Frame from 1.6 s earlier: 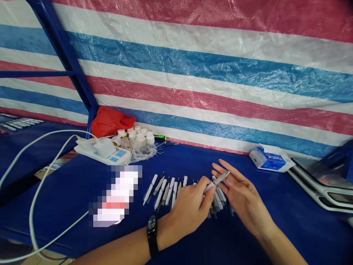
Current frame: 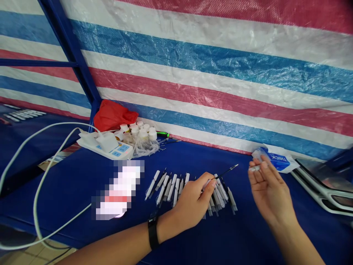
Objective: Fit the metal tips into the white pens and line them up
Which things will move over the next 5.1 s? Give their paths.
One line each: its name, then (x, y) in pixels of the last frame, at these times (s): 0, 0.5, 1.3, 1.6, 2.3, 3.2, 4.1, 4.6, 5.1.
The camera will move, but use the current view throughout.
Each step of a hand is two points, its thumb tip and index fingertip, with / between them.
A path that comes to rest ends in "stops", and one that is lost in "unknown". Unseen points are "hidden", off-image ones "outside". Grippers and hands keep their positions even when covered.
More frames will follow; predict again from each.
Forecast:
white pen: (207, 183) (208, 185) (209, 185) (210, 186) (213, 190) (214, 190) (215, 192) (214, 191) (212, 189)
grey pen grip with metal tip: (256, 169) (255, 177) (234, 186) (257, 177) (233, 176) (229, 183) (234, 178) (236, 176) (231, 179)
thin ink refill: (227, 172) (254, 168) (221, 175) (222, 178) (221, 185) hidden (221, 189) (222, 187) (218, 186)
left hand: (215, 181)/(216, 191) (214, 183)/(218, 187) (216, 183)/(216, 186) (217, 186)/(217, 189) (219, 190)/(219, 195) (218, 190)/(219, 196) (220, 193)/(220, 200) (219, 192)/(220, 200) (218, 191)/(219, 194)
right hand: (256, 161)/(256, 157) (254, 162)/(251, 166) (229, 170)/(220, 169) (261, 163)/(250, 159) (238, 172)/(233, 167) (231, 180)/(226, 173) (236, 174)/(232, 170) (237, 172)/(235, 170) (228, 178)/(227, 177)

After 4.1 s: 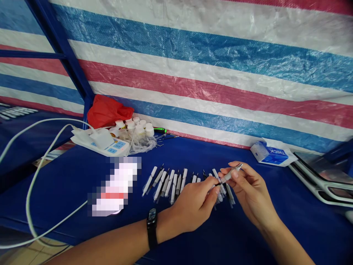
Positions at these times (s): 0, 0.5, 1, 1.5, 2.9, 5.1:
white pen: (212, 187) (211, 187) (209, 185) (213, 187) (209, 186) (250, 203)
grey pen grip with metal tip: (232, 173) (234, 171) (229, 174) (226, 177) (225, 178) hidden
left hand: (217, 188)/(218, 195) (217, 187)/(218, 194) (216, 185)/(217, 189) (216, 187)/(211, 192) (217, 188)/(212, 191) unknown
right hand: (234, 168)/(231, 164) (235, 166)/(233, 165) (225, 172)/(225, 171) (219, 177)/(219, 178) (224, 173)/(222, 157) (231, 171)/(228, 166)

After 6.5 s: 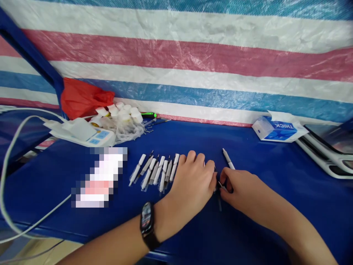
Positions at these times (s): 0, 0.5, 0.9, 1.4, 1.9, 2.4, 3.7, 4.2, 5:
white pen: (215, 166) (216, 169) (216, 171) (203, 159) (204, 172) (200, 169) (195, 152) (189, 149) (193, 152)
thin ink refill: hidden hidden hidden (236, 164) (243, 153) (218, 157) (209, 148) (198, 147) hidden
grey pen grip with metal tip: hidden hidden hidden hidden hidden hidden (231, 139) (219, 149) (204, 155)
left hand: (210, 172)/(207, 175) (217, 173)/(212, 175) (218, 166)/(214, 170) (204, 164)/(209, 161) (202, 177)/(208, 172) (201, 173)/(208, 167) (197, 152)/(196, 157) (190, 150)/(190, 153) (192, 155)/(192, 160)
right hand: (226, 187)/(226, 192) (229, 175)/(227, 184) (224, 177)/(227, 187) (226, 163)/(234, 172) (248, 150)/(249, 157) (205, 165)/(208, 169) (250, 122)/(224, 123) (235, 138)/(218, 136) (204, 150)/(201, 147)

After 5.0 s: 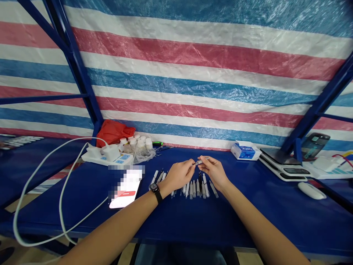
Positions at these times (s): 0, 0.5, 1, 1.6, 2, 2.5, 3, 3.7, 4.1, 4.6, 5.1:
right hand: (201, 156)/(198, 159) (200, 156)/(201, 162) (198, 158)/(197, 158) (197, 159)/(200, 166) (198, 158)/(199, 162) (197, 159)/(199, 161) (198, 158)/(201, 163) (198, 158)/(202, 164) (198, 159)/(201, 162) (197, 159)/(202, 164) (197, 159)/(199, 163)

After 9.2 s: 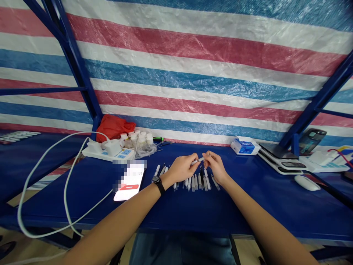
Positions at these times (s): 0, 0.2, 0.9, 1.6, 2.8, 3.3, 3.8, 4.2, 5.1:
white pen: (197, 160) (198, 160) (198, 160) (197, 161) (199, 157) (198, 156) (200, 157) (214, 158) (214, 163)
grey pen grip with metal tip: (203, 158) (203, 158) (203, 157) (204, 158) (205, 154) (205, 153) (205, 153) (223, 148) hidden
left hand: (198, 163)/(195, 165) (198, 163)/(195, 165) (197, 162)/(196, 165) (197, 162)/(195, 165) (197, 156)/(196, 164) (196, 155)/(195, 164) (197, 157)/(195, 164) (194, 153)/(191, 161) (194, 158)/(190, 165)
right hand: (201, 153)/(208, 162) (201, 152)/(208, 163) (202, 151)/(206, 160) (202, 151)/(208, 161) (201, 148)/(202, 159) (199, 151)/(203, 160) (197, 152)/(200, 160) (216, 143)/(222, 154) (213, 179)/(214, 179)

